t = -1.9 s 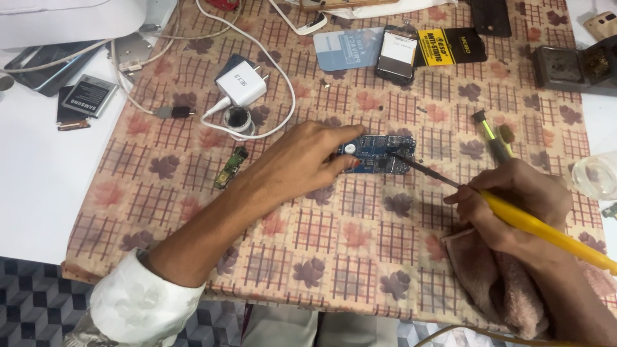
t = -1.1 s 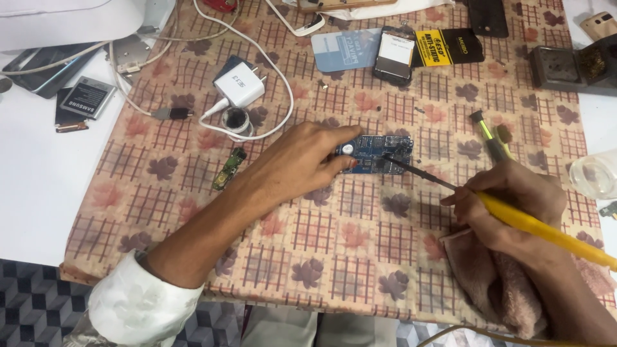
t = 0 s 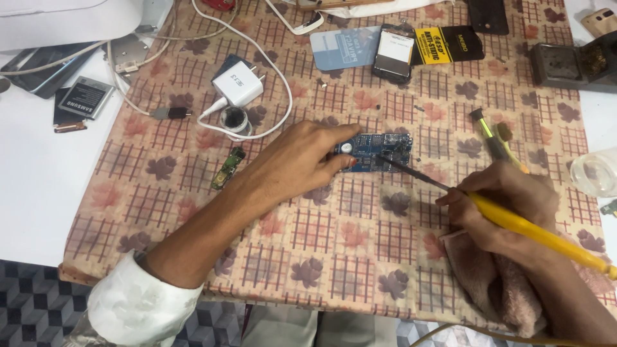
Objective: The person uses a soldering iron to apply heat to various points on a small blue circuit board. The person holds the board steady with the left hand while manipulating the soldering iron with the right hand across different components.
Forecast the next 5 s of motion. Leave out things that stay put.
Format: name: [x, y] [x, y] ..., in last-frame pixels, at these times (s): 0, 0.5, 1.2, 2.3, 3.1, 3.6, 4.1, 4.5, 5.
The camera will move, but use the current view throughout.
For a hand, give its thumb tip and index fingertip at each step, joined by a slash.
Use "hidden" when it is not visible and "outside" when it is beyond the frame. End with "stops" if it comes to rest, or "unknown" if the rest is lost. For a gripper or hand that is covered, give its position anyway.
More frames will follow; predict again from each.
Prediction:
yellow soldering iron: [495, 213] [494, 212] [500, 209] [502, 207] [502, 203] [502, 203] [505, 207] stops
right hand: [462, 196]/[467, 195] [464, 196]/[466, 197] [470, 191]/[471, 193] [469, 181]/[479, 185] [470, 177]/[479, 181] [473, 177]/[481, 182] [475, 179]/[484, 184] [476, 181]/[484, 186] [479, 183]/[486, 186]

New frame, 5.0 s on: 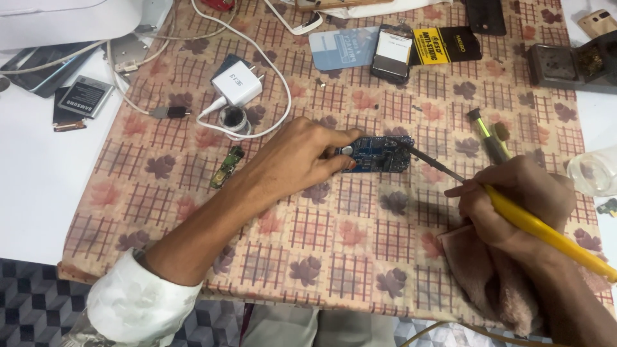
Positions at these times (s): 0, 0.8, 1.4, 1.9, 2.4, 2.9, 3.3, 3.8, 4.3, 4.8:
right hand: [477, 181]/[484, 184] [482, 181]/[487, 183] [484, 177]/[489, 181] [487, 179]/[493, 180] [486, 175]/[489, 179] [487, 179]/[488, 185] [485, 180]/[486, 186] [490, 178]/[486, 186] stops

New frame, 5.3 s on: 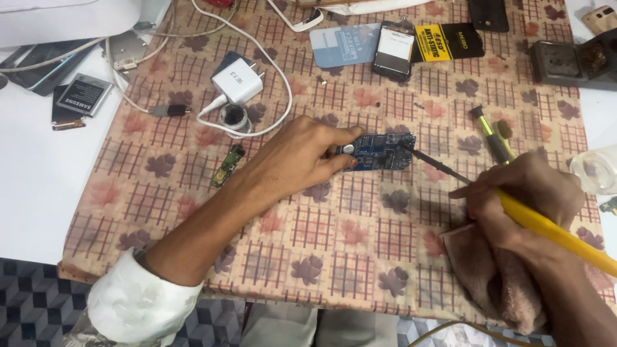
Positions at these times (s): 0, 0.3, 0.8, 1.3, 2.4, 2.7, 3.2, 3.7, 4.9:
yellow soldering iron: [516, 211] [509, 211] [507, 208] [502, 209] [504, 207] [503, 207] [503, 207] [502, 211] [521, 195]
right hand: [496, 177]/[494, 182] [480, 181]/[482, 188] [478, 180]/[482, 184] [474, 184]/[477, 188] [475, 178]/[482, 186] [474, 178]/[480, 186] [477, 178]/[480, 185] [480, 182]/[477, 187] [495, 156]/[503, 162]

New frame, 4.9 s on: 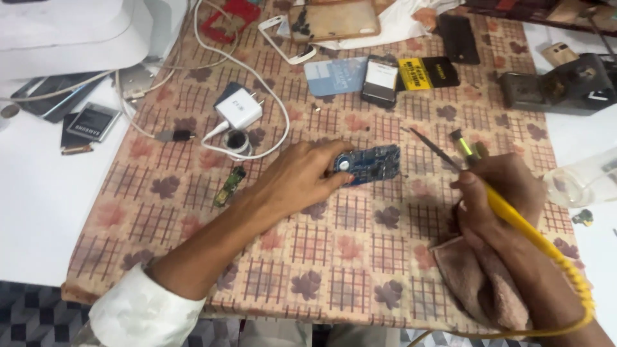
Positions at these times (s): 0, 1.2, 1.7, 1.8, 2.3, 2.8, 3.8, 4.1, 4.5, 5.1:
yellow soldering iron: [498, 203] [518, 213] [492, 212] [489, 211] [485, 213] [473, 213] stops
left hand: [344, 178]/[345, 148] [339, 150]/[338, 153] [342, 161]/[339, 144] [341, 159]/[339, 143] [337, 160]/[338, 147] [339, 163]/[342, 150] stops
right hand: [473, 169]/[480, 175] [485, 187]/[479, 189] [462, 201]/[468, 194] [460, 203]/[465, 195] [459, 202]/[458, 195] [448, 201]/[448, 199] [448, 203]/[448, 203] stops

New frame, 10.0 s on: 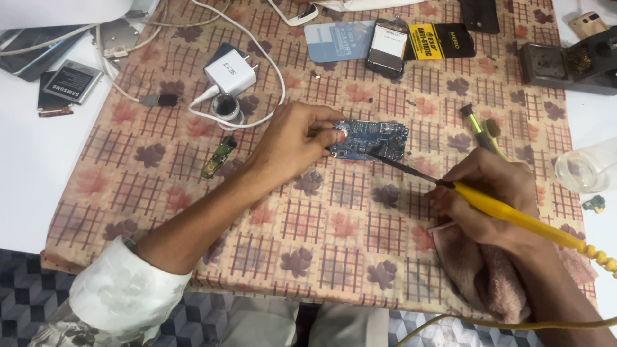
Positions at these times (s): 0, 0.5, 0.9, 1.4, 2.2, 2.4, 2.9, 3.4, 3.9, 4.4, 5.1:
yellow soldering iron: [479, 200] [476, 202] [477, 203] [479, 202] [481, 202] [481, 202] [483, 202] [492, 202] [493, 202] [496, 202] [498, 201]
right hand: [454, 188]/[453, 190] [451, 189]/[451, 189] [454, 190]/[454, 192] [454, 189]/[456, 192] [454, 189]/[458, 192] [453, 189]/[455, 192] [456, 190]/[459, 190] [459, 185]/[461, 188] [465, 185]/[464, 187] stops

